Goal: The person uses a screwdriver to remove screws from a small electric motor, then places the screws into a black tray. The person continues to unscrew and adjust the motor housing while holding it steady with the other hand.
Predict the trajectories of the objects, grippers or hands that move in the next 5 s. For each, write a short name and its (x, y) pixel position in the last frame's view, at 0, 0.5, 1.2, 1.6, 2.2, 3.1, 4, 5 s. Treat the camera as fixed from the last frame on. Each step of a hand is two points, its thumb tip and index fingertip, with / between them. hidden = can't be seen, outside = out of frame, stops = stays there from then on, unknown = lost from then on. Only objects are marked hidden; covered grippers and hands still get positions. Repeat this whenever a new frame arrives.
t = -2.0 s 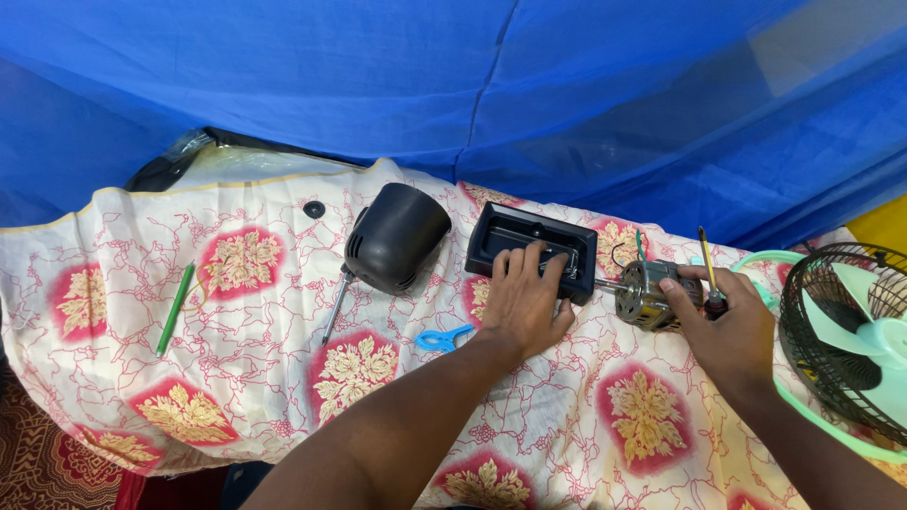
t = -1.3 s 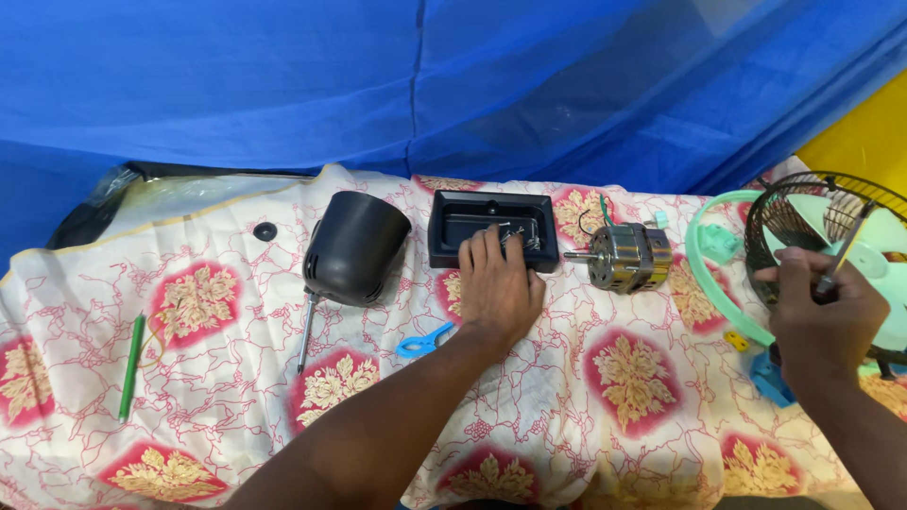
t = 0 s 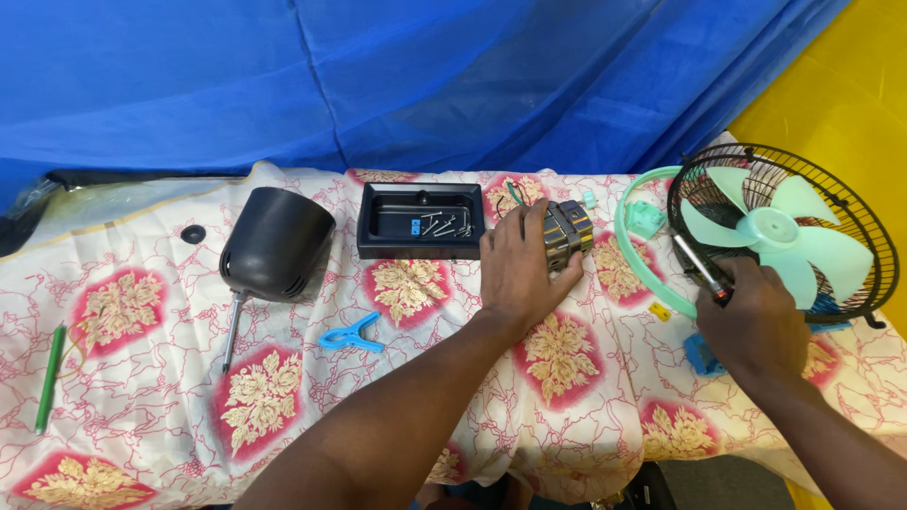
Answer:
screwdriver with red and black handle: (704, 272) (764, 280) (828, 285) (863, 281) (882, 290) (791, 298) (678, 292) (622, 226)
black wire fan grille with mint blades: (782, 234) (789, 226) (831, 247) (850, 240) (866, 238) (814, 250) (770, 250) (751, 255)
small yellow plastic piece: hidden (695, 275) (695, 275) (695, 275) (682, 278) (663, 282) hidden (595, 229)
left hand: (579, 259)/(542, 198) (575, 259)/(538, 198) (581, 259)/(547, 193) (666, 283)/(673, 241) (713, 332)/(712, 300) (642, 307)/(652, 285) (639, 309)/(655, 271) (574, 265)/(527, 210)
right hand: (703, 292)/(721, 269) (760, 304)/(769, 297) (820, 308)/(834, 300) (844, 298)/(867, 289) (860, 302)/(878, 288) (785, 314)/(798, 302) (676, 296)/(686, 272) (574, 236)/(605, 203)

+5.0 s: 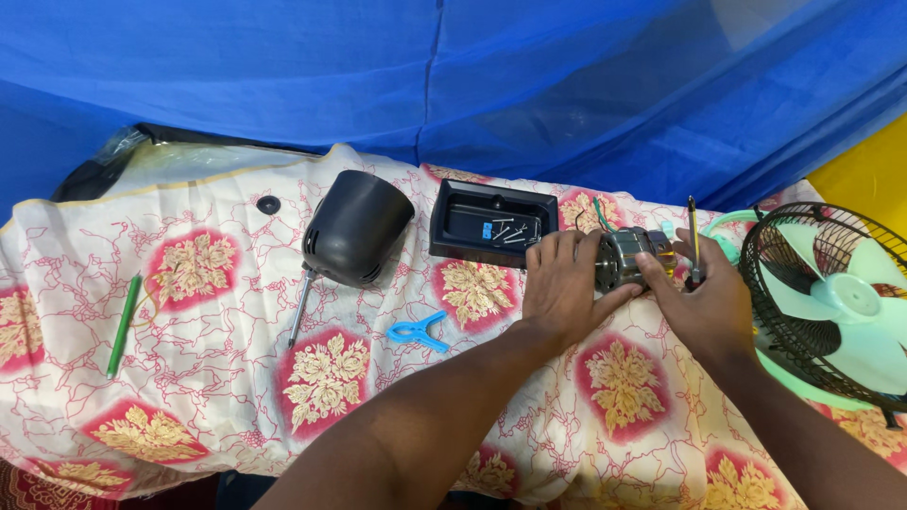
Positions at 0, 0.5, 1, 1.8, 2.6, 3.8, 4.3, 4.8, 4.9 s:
screwdriver with red and black handle: (694, 258) (693, 284) (689, 287) (680, 271) (685, 293) (695, 273) (711, 288) (744, 303) (748, 309)
small yellow plastic piece: (666, 258) hidden hidden (658, 285) hidden hidden hidden hidden hidden
left hand: (638, 290)/(595, 229) (634, 282)/(604, 227) (636, 279)/(602, 228) (647, 281)/(661, 248) (532, 276)/(525, 274) (529, 270)/(515, 269) (677, 261)/(662, 256) (662, 277)/(682, 231) (646, 289)/(669, 240)
right hand: (643, 261)/(677, 233) (657, 297)/(679, 257) (670, 280)/(673, 263) (661, 268)/(670, 256) (672, 296)/(677, 285) (660, 280)/(668, 266) (672, 267)/(663, 269) (708, 268)/(697, 276) (710, 277)/(699, 282)

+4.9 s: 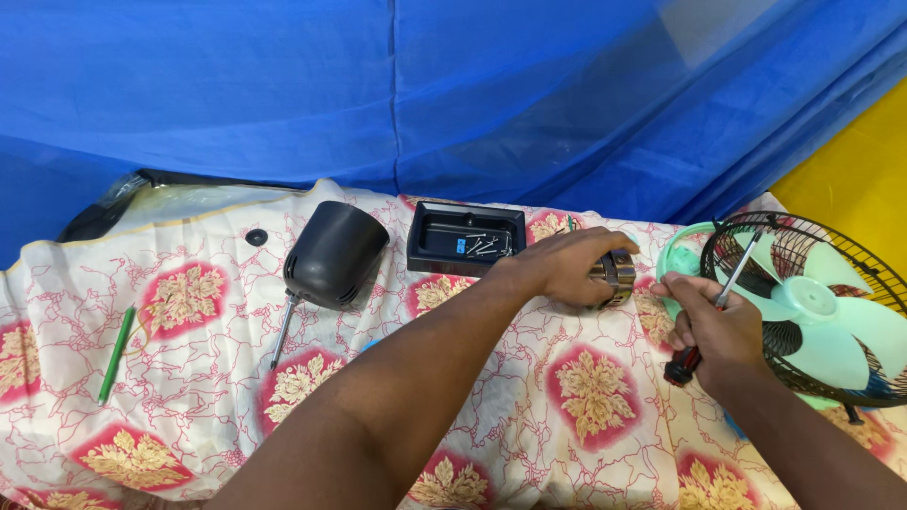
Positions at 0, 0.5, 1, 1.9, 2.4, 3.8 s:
screwdriver with red and black handle: (716, 309) (698, 320) (692, 326) (678, 313) (672, 280) (657, 277)
small metal electric motor: (609, 275) (590, 291) (585, 293) (594, 290) (590, 285) (583, 287)
left hand: (613, 294)/(634, 246) (613, 299)/(629, 258) (612, 294)/(618, 282) (621, 274)/(610, 265) (609, 263)/(592, 252) (600, 273)/(578, 258)
right hand: (676, 279)/(668, 286) (652, 301)/(651, 299) (645, 309)/(647, 307) (631, 296)/(632, 289) (627, 277)/(628, 279) (615, 277)/(619, 281)

